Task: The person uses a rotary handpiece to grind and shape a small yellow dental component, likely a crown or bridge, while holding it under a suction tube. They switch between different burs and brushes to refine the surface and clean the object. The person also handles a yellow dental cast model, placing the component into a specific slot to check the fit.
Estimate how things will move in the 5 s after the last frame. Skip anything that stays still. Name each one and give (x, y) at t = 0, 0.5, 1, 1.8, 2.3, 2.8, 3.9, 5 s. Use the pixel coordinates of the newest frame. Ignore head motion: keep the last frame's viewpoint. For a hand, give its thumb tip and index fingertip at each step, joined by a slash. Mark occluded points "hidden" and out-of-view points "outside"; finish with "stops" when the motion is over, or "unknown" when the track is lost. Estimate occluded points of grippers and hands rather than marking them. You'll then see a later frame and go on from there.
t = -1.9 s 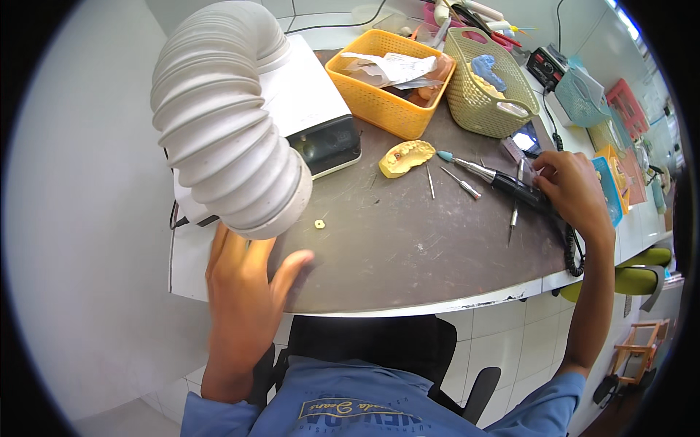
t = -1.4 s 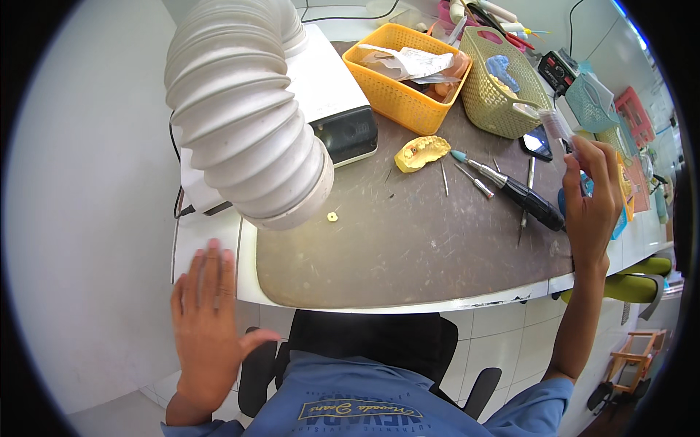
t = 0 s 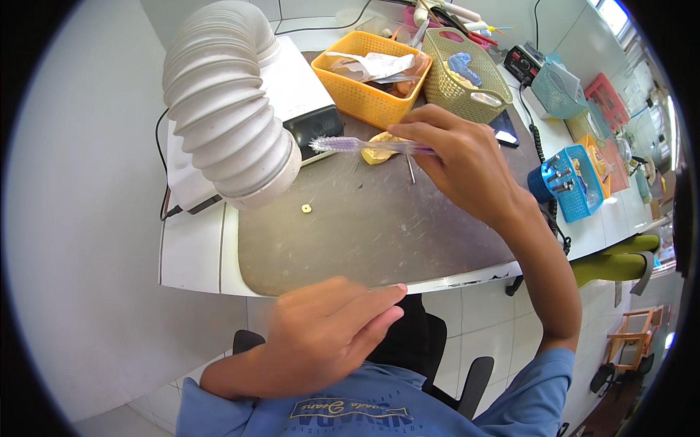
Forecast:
purple toothbrush: (383, 146) (434, 137) (444, 213) (457, 275) (458, 267) (495, 243) (418, 219) (466, 206)
yellow dental cast: (382, 149) (419, 183) (391, 225) (391, 220) (391, 218) (385, 220) stops
small pale yellow dental crown: (306, 209) (306, 209) (306, 209) (306, 209) (306, 209) (306, 209) (331, 193) hidden
left hand: (389, 312)/(400, 288) (396, 279)/(392, 250) (379, 252)/(385, 234) (374, 250)/(382, 228) (380, 243)/(384, 231) (295, 221)/(290, 196) (316, 192)/(326, 181) (324, 223)/(324, 218)
right hand: (415, 151)/(404, 134) (435, 188)/(439, 181) (474, 244)/(458, 212) (481, 303)/(472, 252) (483, 294)/(475, 251) (497, 267)/(497, 235) (448, 250)/(433, 204) (468, 233)/(466, 192)

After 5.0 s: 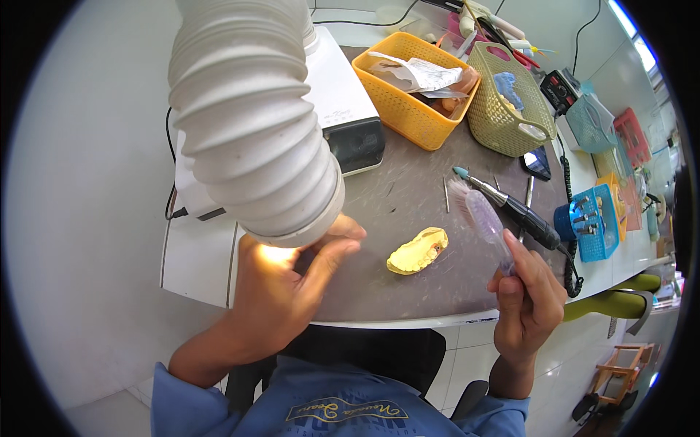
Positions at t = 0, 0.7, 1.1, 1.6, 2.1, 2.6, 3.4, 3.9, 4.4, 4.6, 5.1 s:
purple toothbrush: (500, 247) (443, 241) (439, 244) (433, 245) (431, 243) (443, 245) (458, 247) (465, 247) (462, 242) (461, 250) (435, 259)
left hand: (349, 248)/(351, 242) (354, 220)/(359, 206) (353, 226)/(362, 207) (350, 224)/(356, 205) (344, 219)/(349, 201) (341, 213)/(351, 195) (342, 214)/(355, 199) (342, 212)/(354, 194) (350, 216)/(355, 199) (359, 221)/(362, 202) (358, 228)/(363, 210)
right hand: (497, 273)/(503, 233) (465, 274)/(459, 229) (474, 271)/(470, 222) (466, 277)/(459, 227) (465, 274)/(453, 225) (461, 274)/(458, 227) (467, 279)/(468, 230) (467, 279)/(476, 227) (474, 270)/(475, 227) (472, 274)/(473, 232) (467, 287)/(455, 243)

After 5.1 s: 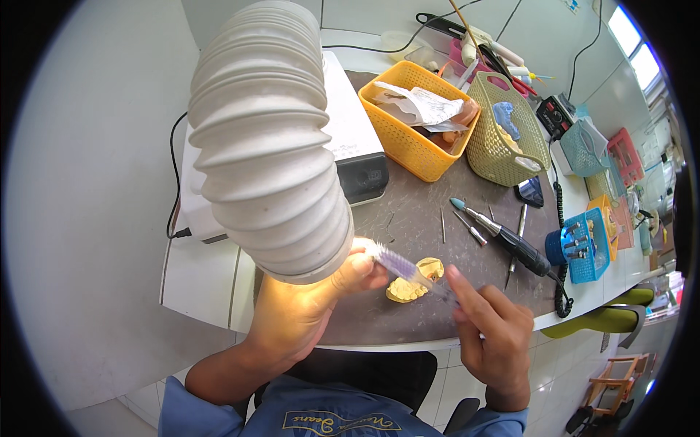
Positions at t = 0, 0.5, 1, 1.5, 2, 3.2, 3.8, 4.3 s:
purple toothbrush: (431, 285) (461, 242) (453, 216) stops
small pale yellow dental crown: (370, 249) (369, 253) (354, 262) (341, 270) stops
black and silver rotary handpiece: (516, 245) (516, 245) (516, 242) (544, 244) (556, 301) (495, 349) (485, 348) (487, 346)
teal-tipped polishing bur: (460, 205) (460, 205) (460, 205) (516, 189) (582, 238) (478, 203) stops
left hand: (360, 258)/(364, 240) (357, 257)/(364, 244) (354, 280)/(356, 275) (360, 319)/(364, 306) (538, 334)/(551, 275) (501, 377)/(508, 346) (489, 375)/(498, 344) (488, 374)/(497, 342)
right hand: (461, 311)/(450, 271) (477, 273)/(477, 240) (517, 240)/(524, 214) (538, 249)/(541, 218) (555, 324)/(552, 284) (517, 202)/(517, 193) (477, 236)/(484, 225) (462, 227)/(459, 215)

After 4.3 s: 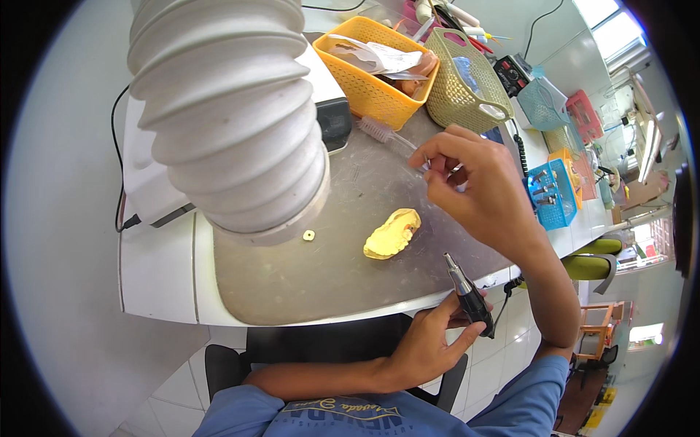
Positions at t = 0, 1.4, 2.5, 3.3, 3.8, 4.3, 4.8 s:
black and silver rotary handpiece: (470, 297) (466, 295) (480, 345) (479, 318) (461, 306) (454, 309) (450, 310)
thin metal bur: (427, 175) (447, 241) (439, 393) (368, 320) (338, 264) (330, 263) (328, 264)
left hand: (477, 326)/(479, 292) (476, 324)/(477, 290) (486, 339)/(510, 316) (300, 248)/(301, 231) (290, 243)/(290, 224) (291, 260)/(297, 251) (302, 256)/(308, 248)
right hand: (429, 175)/(425, 163) (450, 235)/(434, 215) (518, 429)/(412, 399) (400, 347)/(407, 311) (359, 307)/(380, 265) (353, 298)/(378, 266) (348, 302)/(374, 268)

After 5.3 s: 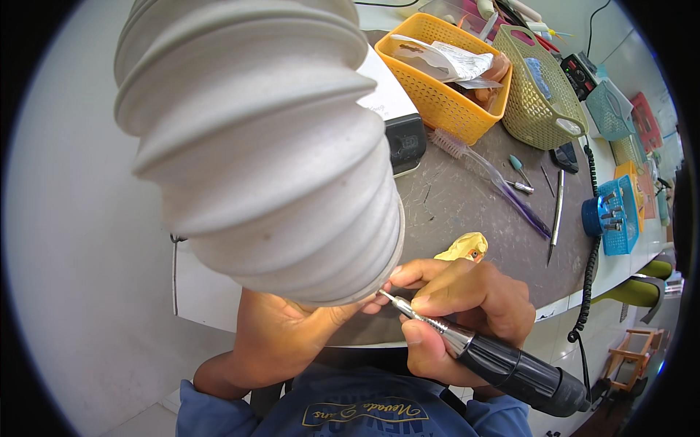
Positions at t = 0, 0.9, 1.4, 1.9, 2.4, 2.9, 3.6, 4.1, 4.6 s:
black and silver rotary handpiece: (497, 359) (499, 362) (497, 365) (502, 363) (495, 371) (488, 377) (492, 377) (484, 377) (506, 379)
thin metal bur: (387, 295) (385, 299) (388, 297) (388, 300) (388, 299) (388, 298) (392, 299) (384, 300) (404, 302)
left hand: (372, 289)/(374, 281) (374, 289)/(374, 281) (374, 296)/(377, 273) (375, 292)/(376, 281) (372, 289)/(373, 279) (365, 282)/(370, 274) (371, 283)/(379, 274) (369, 284)/(374, 276) (371, 284)/(374, 261)
right hand: (396, 329)/(419, 306) (399, 332)/(421, 312) (395, 328)/(417, 312) (395, 339)/(428, 314) (396, 331)/(420, 313) (398, 337)/(428, 315) (405, 340)/(430, 314) (392, 331)/(414, 314) (424, 344)/(447, 314)

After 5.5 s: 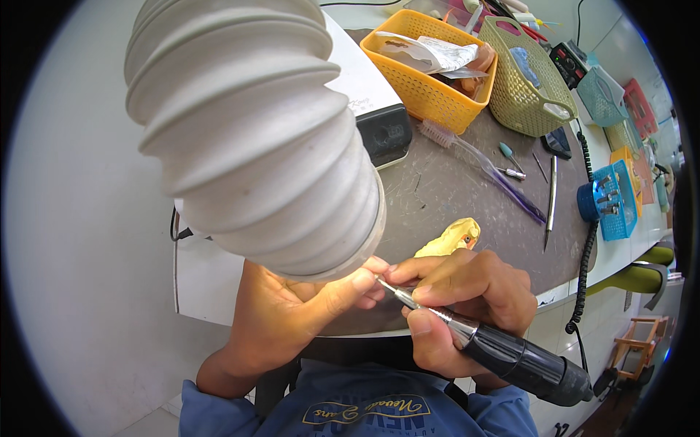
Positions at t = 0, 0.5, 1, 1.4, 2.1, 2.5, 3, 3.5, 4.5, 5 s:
purple toothbrush: (486, 165) (486, 165) (486, 165) (486, 165) (508, 175) (528, 189) (501, 254) (513, 188) (497, 186) (495, 184)
small pale yellow dental crown: (375, 275) (359, 263) hidden hidden hidden (396, 246) (400, 247) (394, 247) (462, 239) (494, 234)
black and silver rotary handpiece: (497, 350) (548, 348) (604, 262) (580, 238) (582, 186) stops
thin metal bur: (386, 285) (456, 279) (549, 336) hidden hidden hidden hidden hidden hidden hidden
left hand: (367, 268)/(372, 261) (356, 262)/(356, 245) (349, 271)/(348, 259) (342, 258)/(339, 259) (349, 255)/(354, 238) (398, 260)/(396, 244) (403, 256)/(399, 244) (397, 261)/(400, 244) (279, 295)/(289, 266) (275, 354)/(278, 322)
right hand: (403, 318)/(425, 293) (492, 312)/(502, 287) (575, 268)/(582, 234) (560, 260)/(584, 204) (519, 195)/(522, 173) (547, 213)/(539, 188) (540, 271)/(531, 233) (536, 212)/(532, 186) (506, 240)/(507, 230) (527, 204)/(527, 189)

